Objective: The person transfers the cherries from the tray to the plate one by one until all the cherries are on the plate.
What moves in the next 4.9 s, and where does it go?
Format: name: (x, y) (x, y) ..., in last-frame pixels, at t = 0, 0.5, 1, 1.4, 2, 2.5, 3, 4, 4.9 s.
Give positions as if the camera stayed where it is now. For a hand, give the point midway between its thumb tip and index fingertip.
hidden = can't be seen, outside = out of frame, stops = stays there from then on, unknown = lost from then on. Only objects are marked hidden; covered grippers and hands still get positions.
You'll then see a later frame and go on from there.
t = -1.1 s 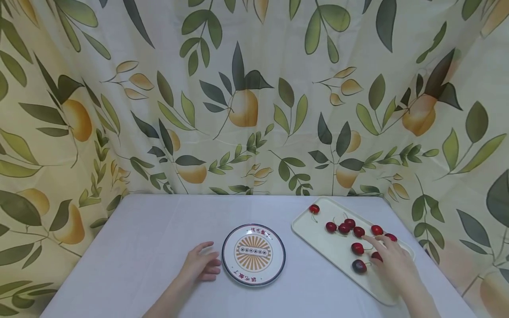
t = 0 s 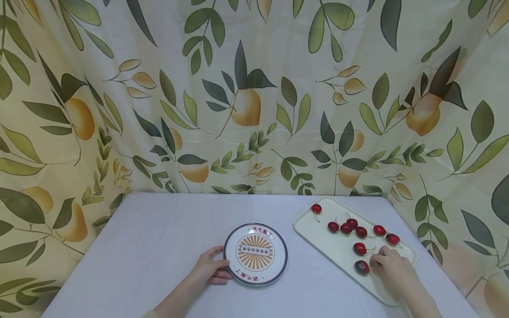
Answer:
dark red cherry: (362, 268) (355, 258) (323, 237) (292, 230) (255, 229) (245, 234) (241, 236) stops
right hand: (380, 268) (375, 262) (343, 240) (311, 233) (275, 231) (263, 234) (260, 238) (263, 232) (320, 231)

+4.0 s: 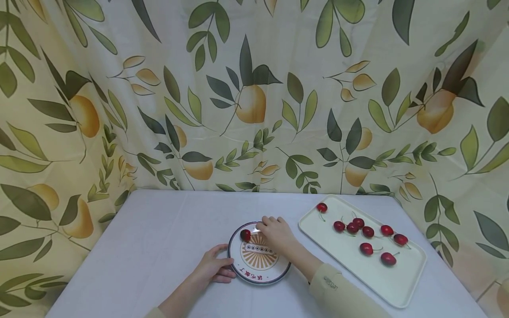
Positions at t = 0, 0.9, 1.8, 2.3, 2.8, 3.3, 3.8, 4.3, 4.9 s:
red cherry: (388, 259) (388, 259) (388, 259) (389, 260) (385, 255) (367, 233) (324, 223) (280, 228) (251, 238)
right hand: (267, 231) (325, 231) (401, 250) (403, 256) (401, 255) (384, 239) (343, 227) (298, 230) (270, 237)

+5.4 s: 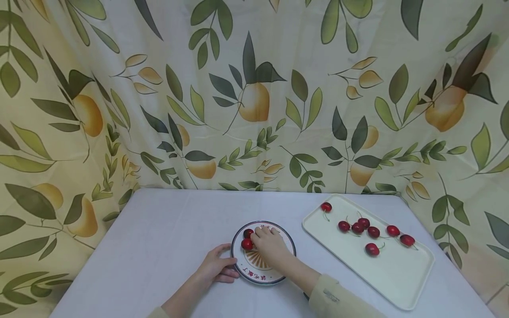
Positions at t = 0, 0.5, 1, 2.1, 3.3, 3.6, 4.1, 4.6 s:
red cherry: (326, 208) (326, 208) (326, 208) (326, 208) (325, 206) (324, 207) (318, 198) (284, 201)
right hand: (264, 243) (262, 245) (261, 245) (315, 209) (337, 212) (337, 212) (329, 205) (299, 211)

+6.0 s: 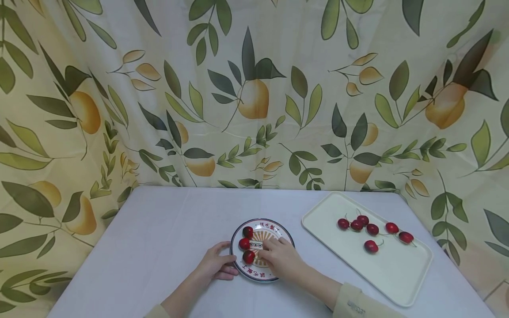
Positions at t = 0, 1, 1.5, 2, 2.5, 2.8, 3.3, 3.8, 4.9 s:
red cherry: (371, 246) (371, 246) (371, 246) (371, 246) (371, 246) (371, 246) (373, 247) (371, 245) (347, 222)
right hand: (269, 259) (270, 255) (298, 234) (339, 230) (375, 235) (387, 241) (390, 251) (389, 255) (365, 231)

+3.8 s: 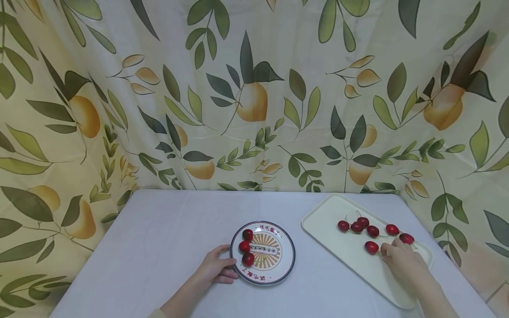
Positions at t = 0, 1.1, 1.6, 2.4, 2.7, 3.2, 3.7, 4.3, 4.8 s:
red cherry: (371, 247) (347, 224) (306, 220) (264, 224) (259, 227) stops
right hand: (390, 257) (364, 233) (324, 228) (281, 227) (275, 228) (272, 229) (272, 230) (289, 225) (332, 223)

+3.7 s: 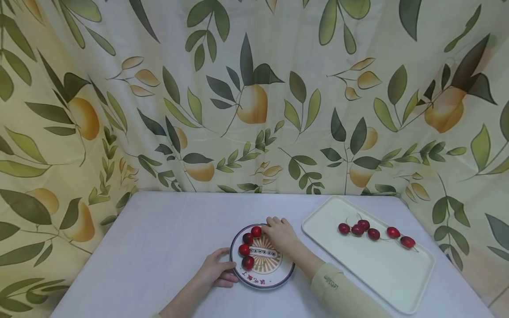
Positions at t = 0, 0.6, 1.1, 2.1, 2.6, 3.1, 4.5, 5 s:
right hand: (272, 232) (289, 228) (333, 225) (417, 244) (426, 248) (421, 250) (415, 250) (416, 252)

